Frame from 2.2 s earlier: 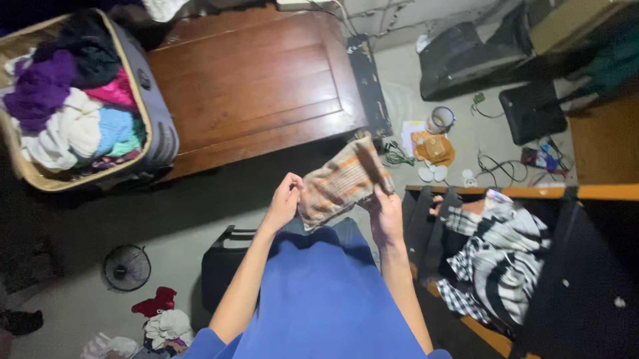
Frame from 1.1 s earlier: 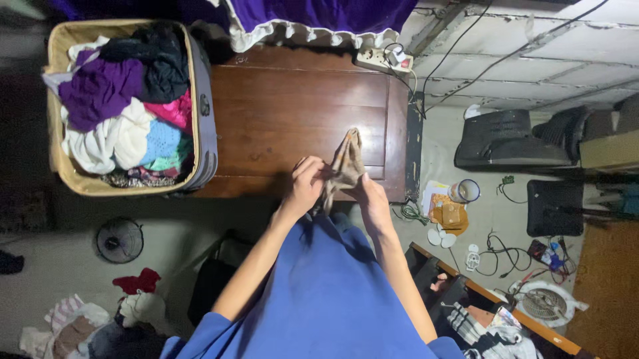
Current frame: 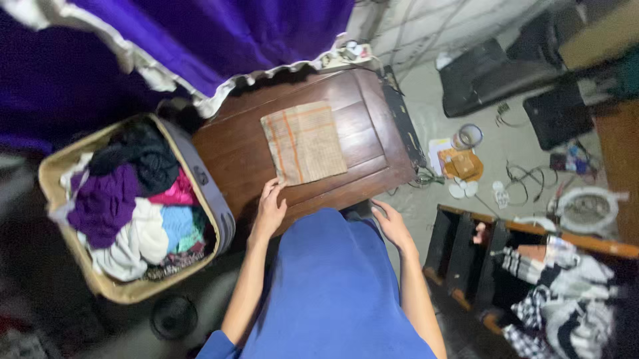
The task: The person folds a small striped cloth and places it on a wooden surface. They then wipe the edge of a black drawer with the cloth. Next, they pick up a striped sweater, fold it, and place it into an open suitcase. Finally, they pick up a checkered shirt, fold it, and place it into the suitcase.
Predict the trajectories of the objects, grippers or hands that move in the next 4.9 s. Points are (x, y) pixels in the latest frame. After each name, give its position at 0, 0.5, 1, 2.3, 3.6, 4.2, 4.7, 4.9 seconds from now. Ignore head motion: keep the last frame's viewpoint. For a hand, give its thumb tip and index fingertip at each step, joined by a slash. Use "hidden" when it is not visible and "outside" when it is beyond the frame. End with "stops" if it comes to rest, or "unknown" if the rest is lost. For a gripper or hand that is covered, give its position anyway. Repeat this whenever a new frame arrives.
grey, black and white striped sweater: (569, 297) (569, 297) (569, 297) (525, 278) (495, 323) (475, 296) (536, 233) (490, 218)
left hand: (286, 201)/(285, 183) (360, 207)/(376, 198) (441, 277)/(462, 278) (589, 258)/(564, 262) (557, 277)/(548, 267) (520, 261)/(519, 257) (418, 262)/(418, 258) (409, 259)/(408, 247)
right hand: (374, 209)/(374, 200) (416, 265)/(418, 255) (480, 330)/(485, 321) (547, 329)/(540, 319) outside (529, 354)/(531, 353) outside (592, 323)/(594, 300)

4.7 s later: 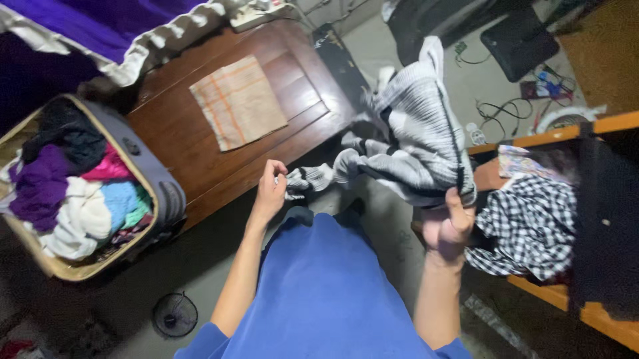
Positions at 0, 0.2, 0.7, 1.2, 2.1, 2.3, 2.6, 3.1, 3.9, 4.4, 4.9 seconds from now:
grey, black and white striped sweater: (414, 140) (346, 128) (271, 140) (184, 96) (196, 87) (213, 101) (211, 95) (210, 95) (186, 100) (195, 101) (192, 106)
left hand: (282, 175)/(283, 171) (268, 170)/(267, 159) (256, 152)/(261, 139) (134, 143)/(128, 141) (179, 156)/(165, 152) (226, 154)/(228, 160) (258, 143)/(261, 144) (193, 152)/(186, 144) (138, 171)/(132, 160) (200, 151)/(183, 142) (233, 136)/(242, 137)
right hand: (444, 189)/(450, 165) (392, 177)/(395, 157) (324, 122)/(314, 102) (330, 84)/(326, 82) (299, 99)/(298, 97) (283, 134)/(278, 133) (272, 135)/(266, 137) (292, 98)/(293, 102) (327, 56)/(320, 57) (286, 89)/(285, 90) (252, 126)/(243, 124)

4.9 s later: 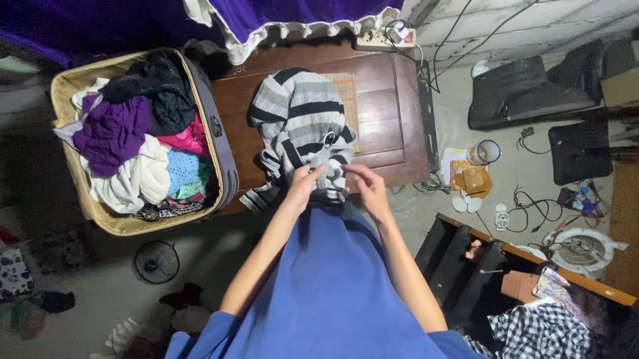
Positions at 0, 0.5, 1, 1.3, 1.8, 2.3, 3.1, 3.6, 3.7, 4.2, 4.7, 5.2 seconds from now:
grey, black and white striped sweater: (302, 130) (297, 128) (320, 138) (325, 130) (325, 133) (321, 132) (316, 132) (305, 126) (305, 124) (313, 131) (329, 143) (347, 138)
left hand: (322, 167)/(328, 168) (318, 165)/(326, 167) (317, 179)/(318, 174) (326, 188)/(327, 179) (310, 178)/(309, 172) (293, 136)/(307, 135) (331, 184)/(330, 177) (325, 145)/(330, 131) (327, 147)/(331, 130) (346, 178)/(343, 153) (300, 141)/(293, 142) (334, 151)/(327, 160)
right hand: (354, 176)/(345, 168) (329, 180)/(335, 176) (435, 154)/(439, 147) (483, 153)/(487, 140) (480, 168)/(484, 162) (446, 154)/(444, 153) (390, 142)/(387, 140) (329, 185)/(333, 170) (335, 176)/(333, 170) (372, 156)/(363, 154) (452, 165)/(450, 157) (500, 168)/(504, 167)

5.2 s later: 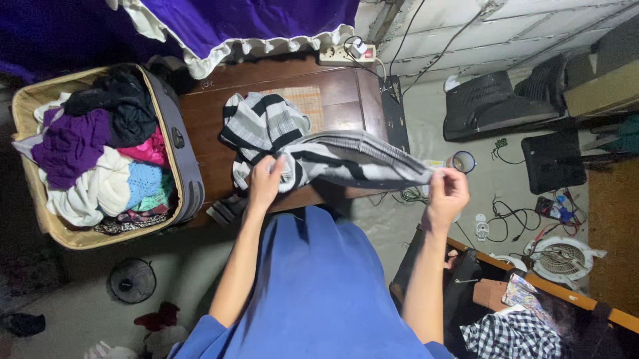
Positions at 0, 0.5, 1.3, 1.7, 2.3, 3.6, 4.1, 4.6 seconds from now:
grey, black and white striped sweater: (292, 145) (291, 144) (270, 143) (258, 137) (249, 130) (252, 123) stops
left hand: (282, 159)/(277, 168) (320, 173)/(324, 172) (327, 193)/(328, 183) (301, 179)/(305, 176) (274, 162)/(277, 163) (299, 166)/(302, 161) (290, 157)/(289, 152) (309, 166)/(309, 161)
right hand: (437, 171)/(441, 170) (401, 184)/(398, 183) (338, 176)/(334, 183) (326, 170)/(320, 174) (301, 173)/(300, 173) (313, 173)/(314, 168) (328, 165)/(332, 160) (322, 173)/(326, 165)

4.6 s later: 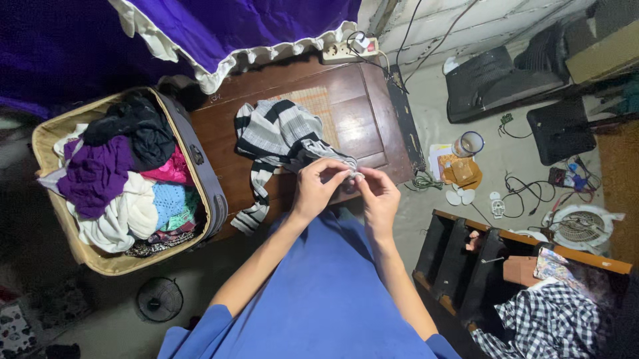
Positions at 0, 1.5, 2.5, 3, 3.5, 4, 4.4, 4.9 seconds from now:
grey, black and white striped sweater: (285, 138) (284, 137) (291, 141) (299, 144) (305, 150) (300, 153) (274, 152) (262, 150)
left hand: (347, 173)/(346, 169) (343, 179)/(340, 174) (341, 184)/(342, 180) (363, 184)/(362, 183) (377, 185)/(376, 182) (366, 183)/(362, 178) (311, 177)/(300, 170) (248, 174)/(247, 181)
right hand: (358, 177)/(360, 169) (348, 182)/(348, 173) (348, 188)/(352, 178) (370, 185)/(373, 181) (388, 183)/(393, 182) (383, 184)/(382, 182) (351, 185)/(350, 182) (332, 159)/(324, 157)

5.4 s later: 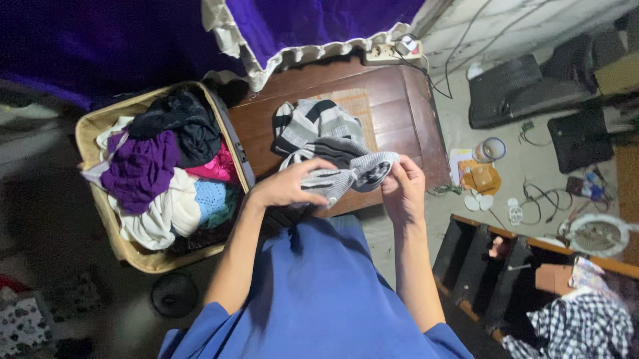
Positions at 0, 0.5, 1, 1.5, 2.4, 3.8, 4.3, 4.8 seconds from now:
grey, black and white striped sweater: (324, 148) (316, 136) (303, 137) (306, 142) (367, 137) (400, 125) (403, 126) (406, 126)
left hand: (326, 200)/(333, 170) (328, 175)/(325, 146) (319, 176)/(312, 145) (282, 163)/(282, 156) (419, 184)/(417, 175) (472, 163)/(475, 154) (468, 166)/(471, 144) (472, 167)/(467, 158)
right hand: (396, 164)/(389, 159) (351, 181)/(361, 175) (327, 181)/(330, 173) (328, 188)/(333, 180) (421, 184)/(425, 178) (477, 162)/(482, 154) (482, 164)/(490, 148) (480, 166)/(489, 148)

